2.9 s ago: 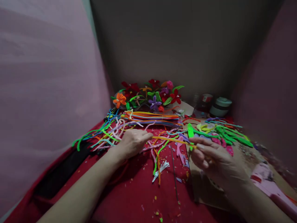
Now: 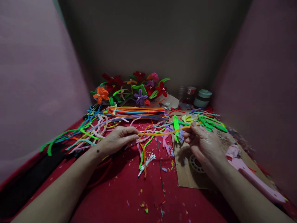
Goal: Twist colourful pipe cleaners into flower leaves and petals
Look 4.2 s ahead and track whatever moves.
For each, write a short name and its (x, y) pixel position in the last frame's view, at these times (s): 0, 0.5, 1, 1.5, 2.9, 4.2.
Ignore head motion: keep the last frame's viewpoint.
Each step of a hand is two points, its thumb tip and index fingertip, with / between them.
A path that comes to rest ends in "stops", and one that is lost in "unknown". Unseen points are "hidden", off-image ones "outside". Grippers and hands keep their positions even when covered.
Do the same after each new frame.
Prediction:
golden-orange pipe cleaner: (165, 133) (86, 92) (68, 132) (74, 131) stops
pale peach pipe cleaner: hidden hidden hidden (101, 129) (101, 115) (140, 132)
left hand: (139, 137)/(138, 141) (84, 111)/(86, 111) (64, 130)/(64, 128) (103, 135)/(107, 134) (94, 100)/(96, 94) (128, 113)/(127, 112)
right hand: (189, 123)/(190, 127) (184, 129)/(183, 132) (176, 137)/(176, 140) (172, 139)/(174, 143) (168, 144)/(170, 148) (160, 159)/(156, 162)

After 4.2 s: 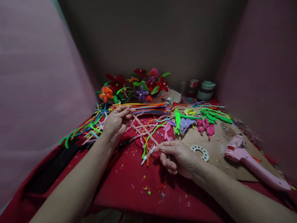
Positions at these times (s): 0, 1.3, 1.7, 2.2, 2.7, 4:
pale peach pipe cleaner: (141, 124) (139, 123) (138, 125) (71, 117) (77, 129) (77, 129)
bunch of pink pipe cleaners: (133, 128) (133, 128) (133, 128) (133, 128) (133, 128) (129, 108)
left hand: (130, 108)/(129, 107) (146, 122)/(151, 124) (140, 118)/(140, 124) (79, 116)/(81, 111) (131, 130)/(134, 124) (134, 110)/(139, 111)
right hand: (160, 148)/(156, 151) (161, 144)/(158, 149) (166, 138)/(163, 143) (166, 140)/(164, 144) (166, 141)/(164, 145) (156, 141)/(154, 131)

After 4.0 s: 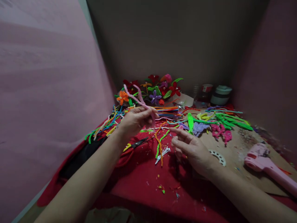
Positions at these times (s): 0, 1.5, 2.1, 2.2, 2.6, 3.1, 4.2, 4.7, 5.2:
bunch of pink pipe cleaners: (148, 110) (181, 138) (182, 135) (180, 135) (180, 136) (182, 137) (182, 144) (180, 145) (182, 150)
left hand: (152, 111)/(157, 113) (151, 120)/(152, 123) (165, 152)/(163, 158) (160, 153)/(158, 158) (151, 152)/(151, 158) (127, 118)/(125, 120) (116, 125)/(109, 128) (108, 118)/(104, 123) (180, 157)/(178, 152)
right hand: (172, 140)/(168, 132) (177, 135)/(174, 134) (184, 130)/(183, 137) (186, 129)/(185, 135) (184, 129)/(184, 135) (180, 133)/(180, 137) (180, 134)/(177, 140) (179, 135)/(176, 141) (175, 140)/(175, 145)

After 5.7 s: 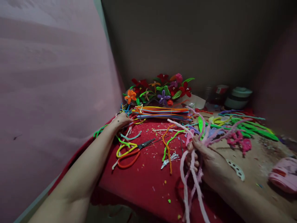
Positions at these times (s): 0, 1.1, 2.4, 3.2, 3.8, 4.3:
bunch of pink pipe cleaners: (197, 149) (197, 148) (194, 149) (213, 151) (214, 151) (202, 150)
dark orange pipe cleaner: (167, 146) (167, 146) hidden (166, 144) (180, 145) (197, 147)
left hand: (132, 119)/(128, 120) (121, 89)/(120, 92) (198, 141)/(192, 143) (167, 136)/(163, 134) (154, 129)/(154, 128) (189, 158)/(191, 152)
right hand: (193, 137)/(190, 148) (194, 137)/(193, 147) (189, 146)/(191, 144) (204, 132)/(202, 138) (204, 132)/(201, 137) (196, 137)/(193, 139)

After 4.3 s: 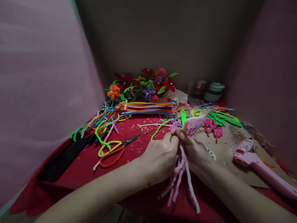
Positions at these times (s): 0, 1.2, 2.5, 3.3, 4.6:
bunch of pink pipe cleaners: (182, 141) (193, 139) (187, 142) stops
dark orange pipe cleaner: (179, 139) (179, 153) (178, 153) (179, 156) (179, 149)
lime green pipe cleaner: (97, 134) (97, 134) (84, 114) (113, 127) (89, 118)
left hand: (171, 150)/(174, 144) (105, 117)/(104, 121) (99, 98)/(104, 99) (126, 127)/(124, 132) (90, 105)/(88, 102)
right hand: (176, 130)/(174, 132) (186, 124)/(182, 126) (179, 128)/(175, 129) (182, 125)/(183, 133) (181, 125)/(180, 131)

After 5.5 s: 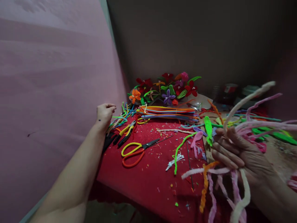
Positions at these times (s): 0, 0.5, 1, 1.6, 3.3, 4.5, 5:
bunch of pink pipe cleaners: (232, 152) (223, 155) (289, 149) (269, 154) (261, 153) outside outside
dark orange pipe cleaner: (218, 160) (214, 164) (279, 152) (258, 157) (247, 161) outside outside
bright green pipe cleaner: (180, 146) (182, 143) (174, 136) (169, 135) (115, 122) stops
pinkish-white pipe cleaner: (173, 130) (173, 130) (173, 130) (173, 130) (133, 129) (129, 132) (129, 132)
light teal pipe cleaner: hidden hidden (195, 125) (195, 125) (195, 125) (195, 122) (236, 98)
right hand: (222, 131)/(221, 134) (210, 134)/(209, 139) outside (264, 129)/(271, 137) (254, 127)/(258, 137) unknown

